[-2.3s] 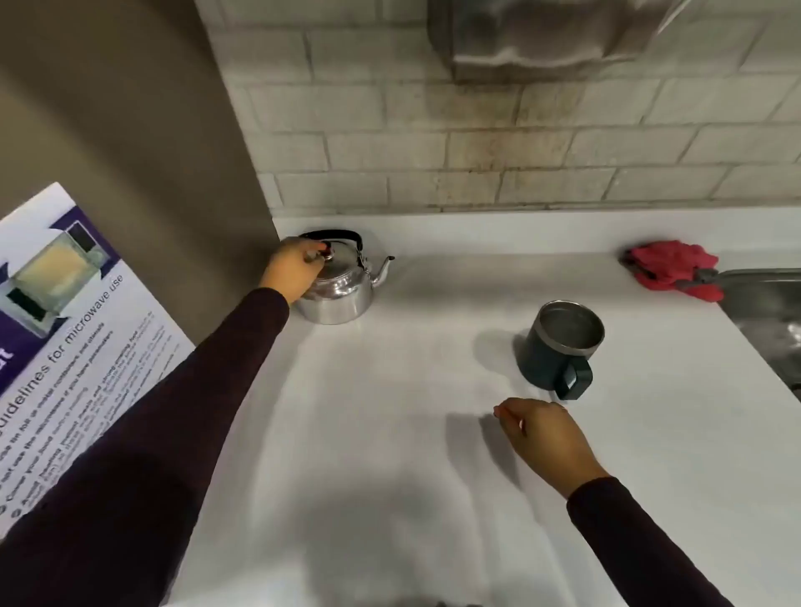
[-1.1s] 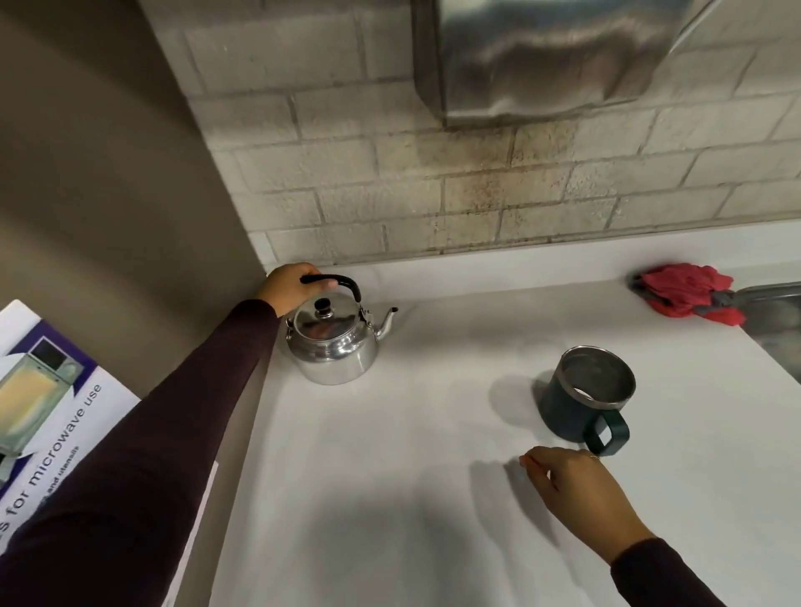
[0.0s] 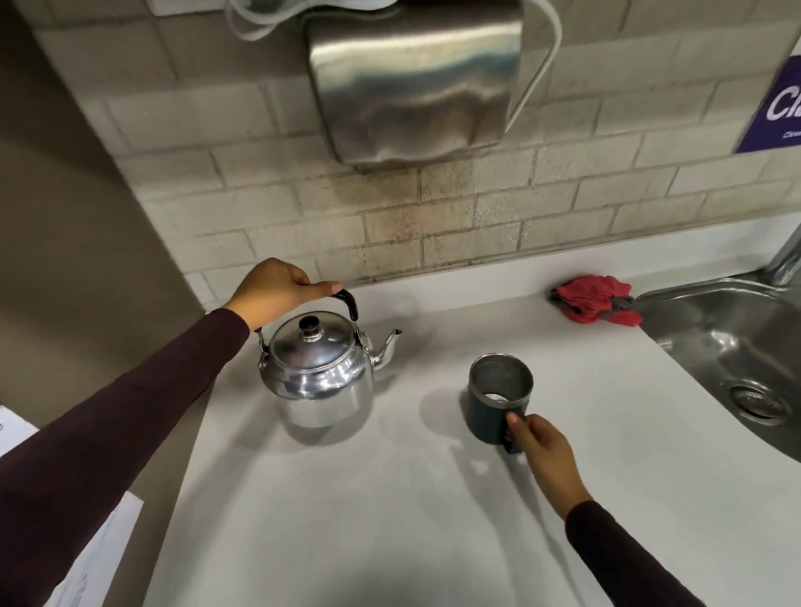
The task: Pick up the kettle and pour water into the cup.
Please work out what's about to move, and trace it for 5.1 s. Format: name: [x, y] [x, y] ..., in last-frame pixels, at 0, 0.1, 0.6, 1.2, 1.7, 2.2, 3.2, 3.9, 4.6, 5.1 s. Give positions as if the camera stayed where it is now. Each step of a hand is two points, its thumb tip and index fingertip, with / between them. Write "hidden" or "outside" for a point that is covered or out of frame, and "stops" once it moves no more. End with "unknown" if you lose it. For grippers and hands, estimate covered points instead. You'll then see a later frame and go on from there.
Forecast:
silver kettle with black handle: [318, 373] [337, 379] [412, 400] [413, 394] [403, 373] [380, 374] [365, 383] [373, 382] [354, 391] [299, 384]
left hand: [341, 286]/[287, 296] [361, 292]/[309, 303] [440, 312]/[380, 319] [453, 308]/[399, 308] [457, 301]/[396, 289] [437, 304]/[384, 293] [420, 307]/[365, 300] [424, 309]/[363, 303] [365, 305]/[314, 323] [315, 306]/[273, 324]
right hand: [510, 416]/[512, 443] [507, 414]/[511, 446] [501, 414]/[529, 451] [502, 416]/[528, 446] [501, 416]/[524, 447] [499, 415]/[524, 448] [500, 414]/[525, 449] [503, 415]/[527, 448] [521, 416]/[526, 449] [525, 424]/[521, 452]

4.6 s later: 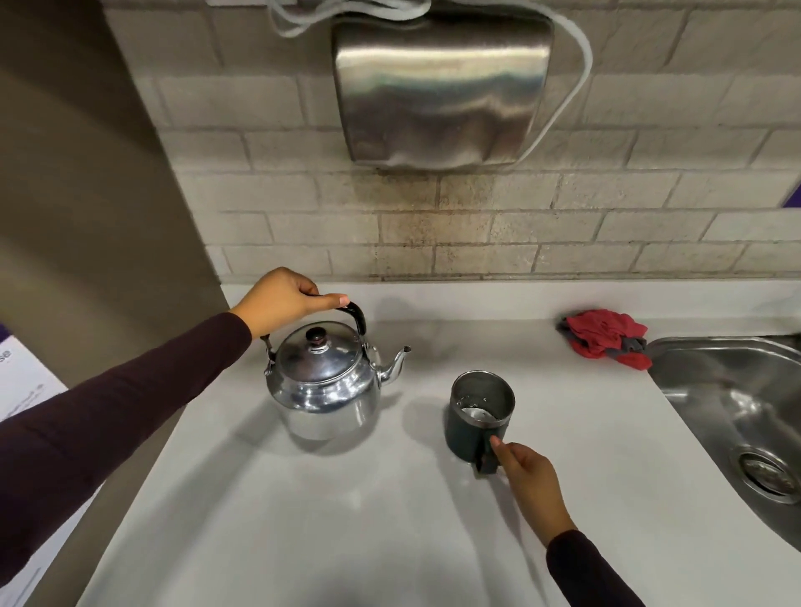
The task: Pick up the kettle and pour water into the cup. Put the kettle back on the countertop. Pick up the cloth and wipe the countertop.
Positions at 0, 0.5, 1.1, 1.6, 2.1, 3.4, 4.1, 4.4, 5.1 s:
silver kettle with black handle: [324, 382] [280, 365] [256, 351] [260, 352] [272, 351] stops
gray cloth: [631, 344] [631, 344] [631, 344] [631, 344] [631, 344] [631, 344] [623, 343] [636, 315] [642, 428]
left hand: [352, 301]/[304, 310] [312, 295]/[269, 305] [288, 296]/[246, 303] [289, 287]/[269, 303] [286, 293]/[292, 294] [597, 490]/[624, 487] [592, 479]/[618, 465] [590, 473]/[620, 464] [472, 444]/[486, 446]
right hand: [493, 438]/[493, 473] [494, 447]/[483, 474] [399, 413]/[391, 435] [392, 420]/[385, 441] [424, 427]/[414, 448] [655, 349]/[662, 363] [631, 342]/[632, 342] [655, 288]/[647, 290] [631, 375]/[628, 389]

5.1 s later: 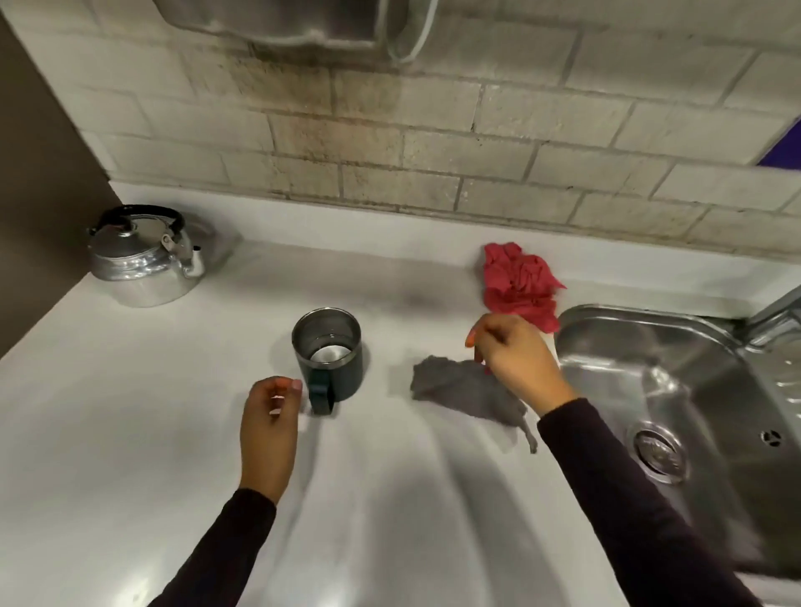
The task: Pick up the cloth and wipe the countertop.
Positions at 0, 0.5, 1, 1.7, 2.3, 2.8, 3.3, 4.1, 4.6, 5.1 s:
dark green metal mug: [329, 354] [326, 351] [318, 338] [251, 321] [218, 325] [203, 320] [159, 315] [274, 352] [311, 350] [311, 352]
gray cloth: [471, 392] [468, 413] [472, 355] [392, 404] [337, 348] [382, 348] [286, 331] [397, 420] [411, 416] [409, 429]
left hand: [293, 383]/[299, 386] [327, 376]/[339, 399] [310, 361]/[298, 394] [242, 347]/[230, 385] [208, 355]/[193, 393] [193, 348]/[180, 387] [147, 346]/[123, 387] [265, 379]/[245, 419] [305, 374]/[288, 407] [282, 371]/[289, 392]
right hand: [478, 335]/[472, 349] [395, 398]/[439, 363] [443, 342]/[452, 320] [359, 413]/[365, 368] [298, 351]/[301, 319] [358, 346]/[364, 313] [241, 349]/[236, 342] [386, 419]/[360, 414] [427, 402]/[414, 386] [421, 413]/[409, 394]

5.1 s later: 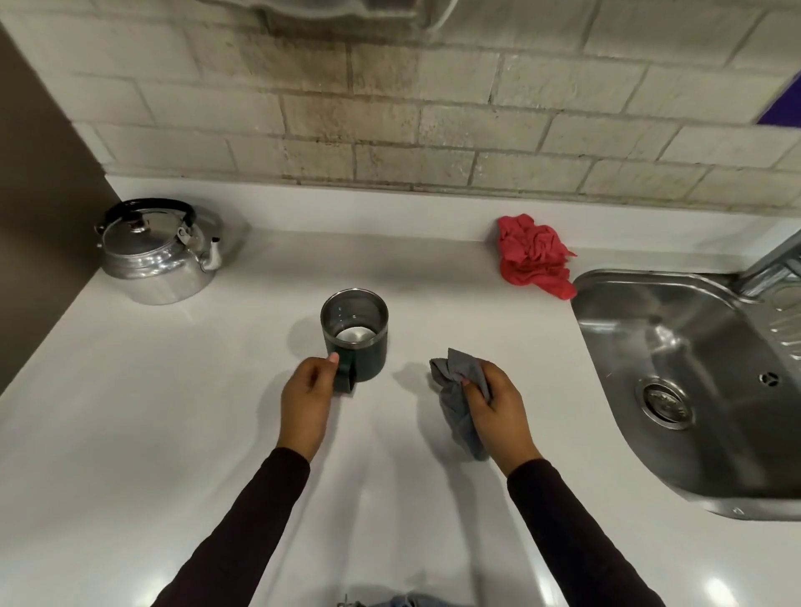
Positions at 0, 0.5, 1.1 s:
gray cloth: [461, 398] [527, 355] [526, 247]
left hand: [329, 355]/[340, 375] [382, 377]/[394, 404] [437, 373]/[454, 401]
right hand: [469, 382]/[456, 366] [530, 340]/[517, 326] [514, 270]/[523, 250]

